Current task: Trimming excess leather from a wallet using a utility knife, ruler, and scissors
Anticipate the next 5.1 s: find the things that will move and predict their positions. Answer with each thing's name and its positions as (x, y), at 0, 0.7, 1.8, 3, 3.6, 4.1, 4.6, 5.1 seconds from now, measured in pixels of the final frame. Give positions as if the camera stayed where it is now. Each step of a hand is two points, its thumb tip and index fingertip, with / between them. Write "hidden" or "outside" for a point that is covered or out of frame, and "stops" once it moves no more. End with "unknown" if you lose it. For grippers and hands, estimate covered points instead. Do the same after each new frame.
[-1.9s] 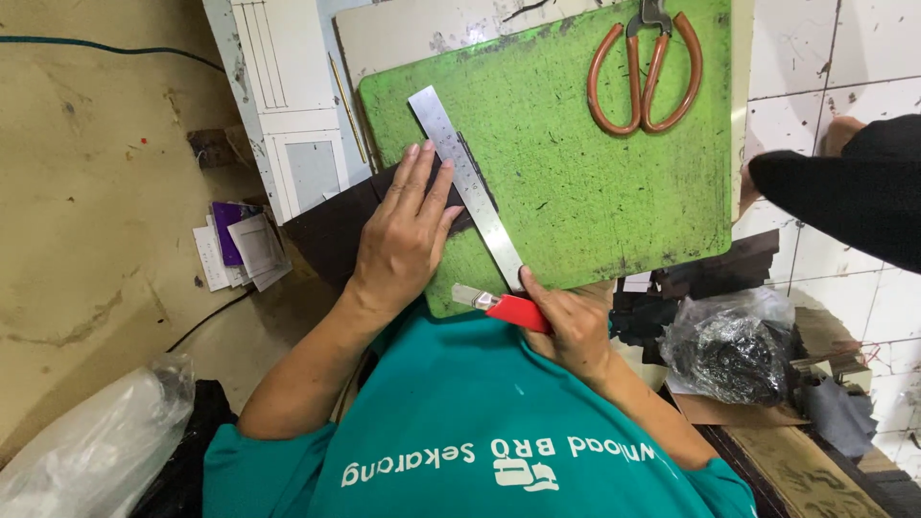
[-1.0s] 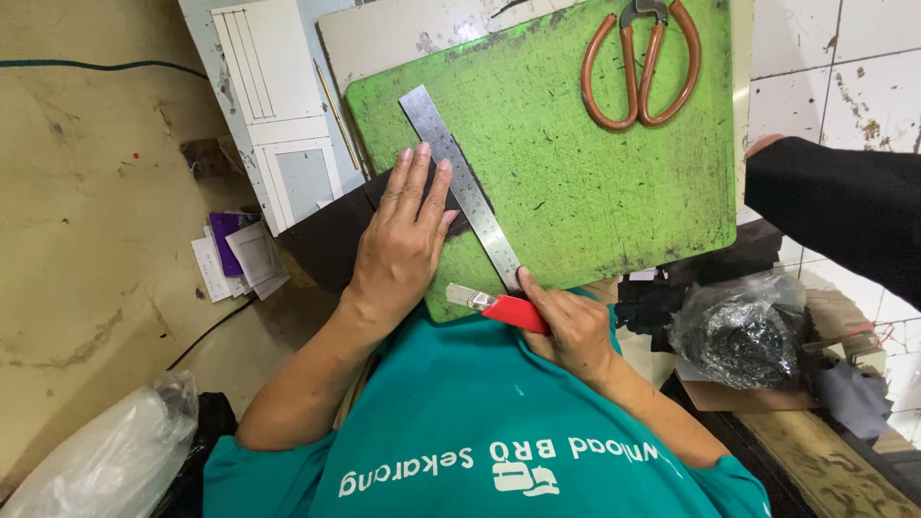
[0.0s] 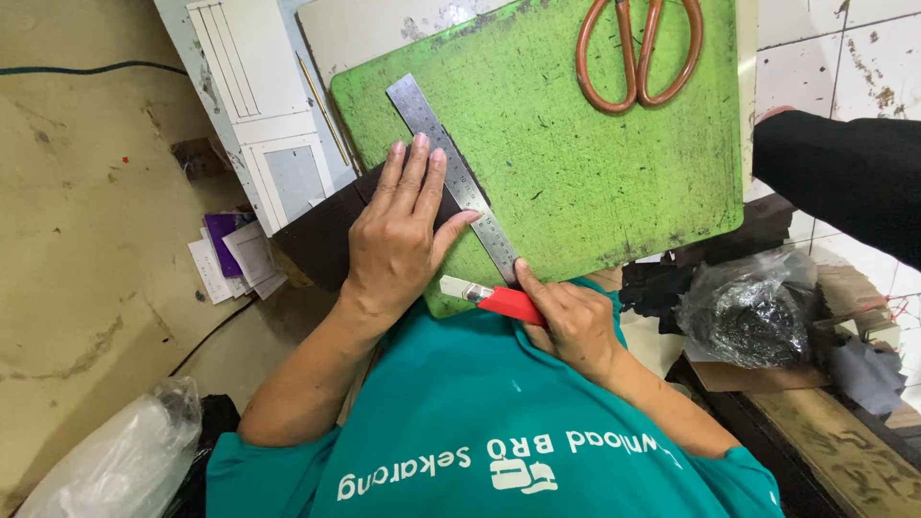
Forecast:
dark brown leather wallet: (353, 227) (349, 225) (345, 233) (347, 237) (348, 233) (347, 240) (346, 237) (404, 204)
steel ruler: (468, 199) (469, 198) (466, 224) (464, 235) (463, 227) (468, 243) (458, 233) (498, 187)
red utility knife: (511, 304) (510, 302) (497, 216) (514, 236) (497, 233) (476, 211) (505, 249) (567, 285)
left hand: (479, 213)/(443, 155) (481, 210)/(442, 156) (481, 216)/(443, 156) (483, 220)/(439, 159) (483, 219)/(440, 156) (480, 222)/(442, 160) (484, 223)/(441, 157) (445, 214)/(382, 140)
right hand: (524, 310)/(518, 270) (526, 314)/(516, 270) (516, 246)/(507, 190) (555, 271)/(531, 223) (547, 284)/(510, 233) (519, 238)/(493, 183) (546, 306)/(520, 249) (552, 290)/(568, 248)

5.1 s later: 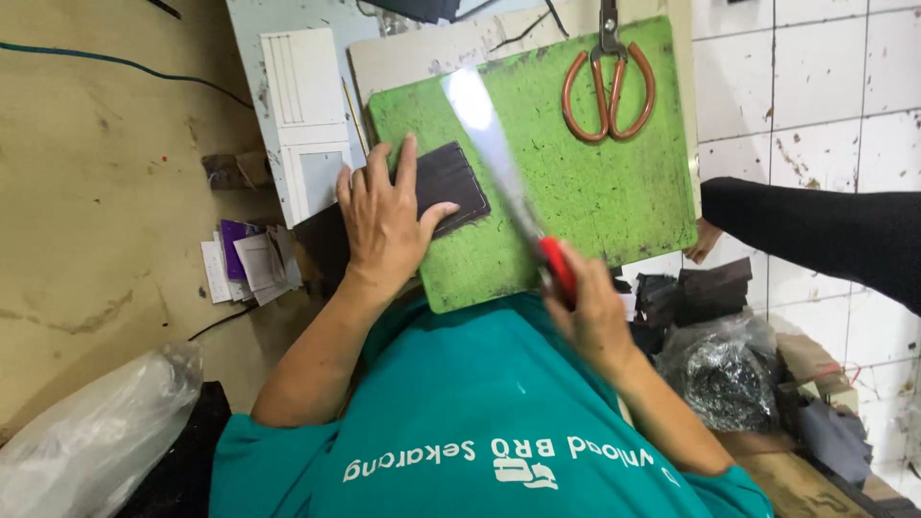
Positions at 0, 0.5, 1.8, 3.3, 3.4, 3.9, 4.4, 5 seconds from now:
dark brown leather wallet: (420, 196) (423, 200) (433, 190) (447, 213) (447, 214) (454, 220) (464, 226) (474, 234)
steel ruler: (504, 170) (545, 134) stops
red utility knife: (555, 265) (567, 214) stops
scissors with brown handles: (609, 63) (609, 63) (531, 259) (529, 262) (528, 261) (527, 250) (532, 251) (538, 242)
left hand: (453, 209)/(410, 139) (426, 172)/(430, 150) (422, 145)/(444, 114) (434, 171)/(458, 140) (436, 172)/(460, 141) (445, 180)/(468, 150) (464, 188)/(481, 158) (471, 198)/(490, 169)
right hand: (539, 292)/(554, 247) (575, 173)/(590, 137) (532, 305)/(498, 258) (515, 286)/(506, 251) (514, 284)/(506, 251) (515, 278)/(510, 260) (519, 271)/(518, 261) (517, 265)/(514, 247)

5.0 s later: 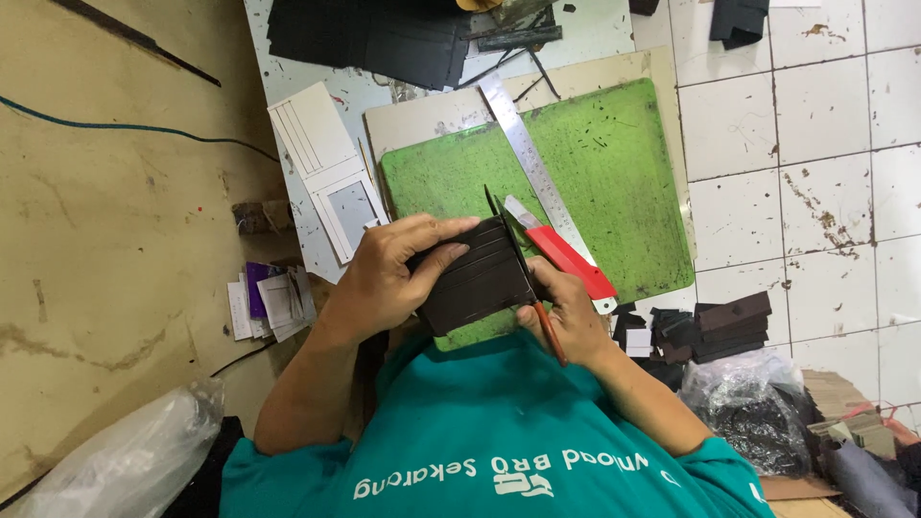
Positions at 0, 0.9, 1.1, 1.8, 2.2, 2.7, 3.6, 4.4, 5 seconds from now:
dark brown leather wallet: (472, 278) (468, 279) (469, 279) (457, 274) (361, 259) (414, 224) (427, 230) (450, 206) (450, 210)
red utility knife: (564, 256) (564, 256) (564, 256) (564, 256) (564, 256) (550, 248) (558, 274) (484, 252) (483, 256)
scissors with brown handles: (531, 285) (532, 285) (574, 262) (629, 209) (604, 175) (608, 184) stops
left hand: (465, 248)/(481, 223) (466, 251)/(482, 226) (462, 248)/(477, 224) (448, 247)/(460, 220) (323, 255)/(296, 216) (513, 238)/(504, 225) (405, 223)/(393, 204) (448, 225)/(427, 185) (450, 227)/(430, 185)
right hand: (511, 307)/(509, 289) (514, 301)/(514, 292) (551, 281)/(556, 273) (608, 229)/(629, 189) (596, 212)/(612, 186) (539, 262)/(562, 233) (557, 293)/(548, 264) (501, 295)/(497, 252) (504, 298)/(495, 256)

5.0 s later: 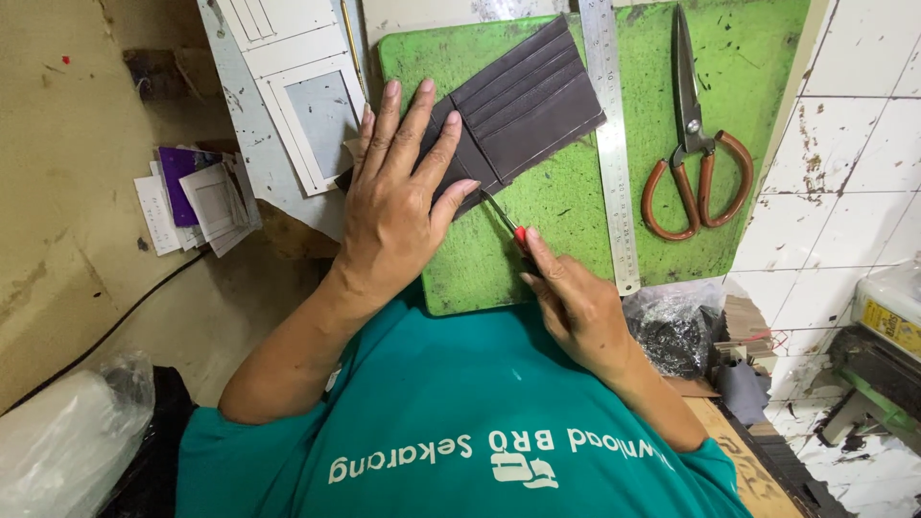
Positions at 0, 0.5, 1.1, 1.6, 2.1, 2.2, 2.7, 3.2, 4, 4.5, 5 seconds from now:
dark brown leather wallet: (472, 141) (472, 139) (471, 141) (473, 139) (473, 138) (473, 139) (470, 126) (485, 158) (472, 231) (475, 226) (466, 217)
red utility knife: (524, 242) (518, 234) (550, 254) (531, 247) (525, 241) (525, 238) (581, 345) (730, 450) outside outside outside
left hand: (477, 181)/(460, 116) (478, 181)/(461, 116) (476, 183)/(461, 117) (476, 184)/(459, 118) (475, 185)/(460, 118) (474, 186)/(459, 119) (494, 158)/(443, 70) (524, 204)/(487, 129) (514, 326)/(505, 287) (515, 311)/(506, 267) (508, 306)/(495, 261)
right hand: (528, 281)/(534, 239) (527, 279)/(526, 238) (542, 283)/(554, 244) (536, 275)/(547, 238) (553, 276)/(539, 236) (556, 282)/(534, 233) (550, 299)/(567, 237) (574, 288)/(597, 274) (591, 326)/(655, 322) (585, 316)/(650, 316) (573, 298)/(639, 289)

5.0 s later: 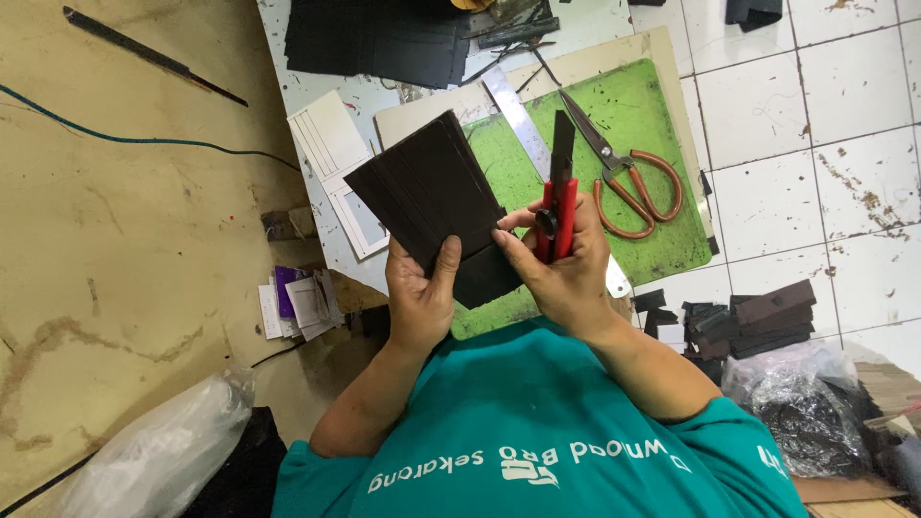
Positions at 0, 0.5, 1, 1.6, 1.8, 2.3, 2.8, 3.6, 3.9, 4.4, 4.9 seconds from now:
dark brown leather wallet: (436, 213) (435, 207) (426, 208) (424, 218) (418, 240) (441, 233) (444, 231) (445, 226) stops
red utility knife: (557, 209) (535, 190) (549, 184) (520, 194) (498, 211) (485, 174) (480, 173) (477, 169) (477, 168) (486, 175) (653, 271)
left hand: (454, 239)/(435, 207) (469, 236)/(437, 199) (456, 230)/(428, 199) (457, 243)/(429, 210) (447, 259)/(420, 234) (451, 245)/(431, 207) (463, 244)/(449, 206) (472, 242)/(454, 203) (474, 240)/(457, 203) stops
right hand: (497, 231)/(532, 209) (481, 238)/(509, 206) (500, 214)/(522, 193) (473, 242)/(498, 208) (462, 259)/(479, 226) (471, 220)/(483, 186) (469, 224)/(481, 183) (473, 222)/(480, 187) (470, 222)/(476, 186) (476, 215)/(491, 186) (612, 279)/(651, 275)

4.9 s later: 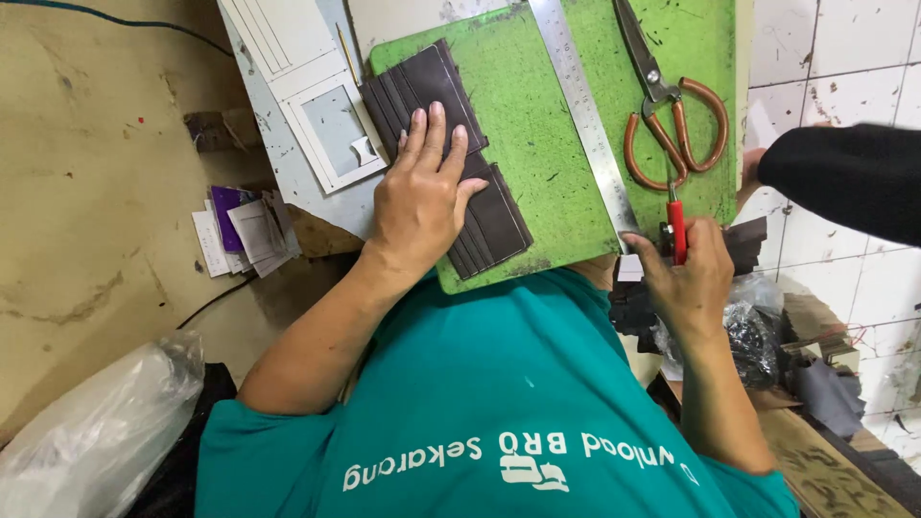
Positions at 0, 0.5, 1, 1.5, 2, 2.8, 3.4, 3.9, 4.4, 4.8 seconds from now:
steel ruler: (584, 115) (575, 107) (578, 137) (506, 137) (466, 148) stops
red utility knife: (676, 233) (658, 243) (632, 270) (572, 288) (526, 290) stops
left hand: (483, 184)/(464, 134) (482, 186)/(463, 136) (491, 189)/(455, 98) (491, 194)/(445, 103) (486, 201)/(433, 93) (484, 201)/(441, 96) stops
right hand: (627, 238)/(672, 238) (616, 261)/(653, 253) (590, 278)/(624, 237) (543, 286)/(565, 247) (517, 297)/(526, 252) stops

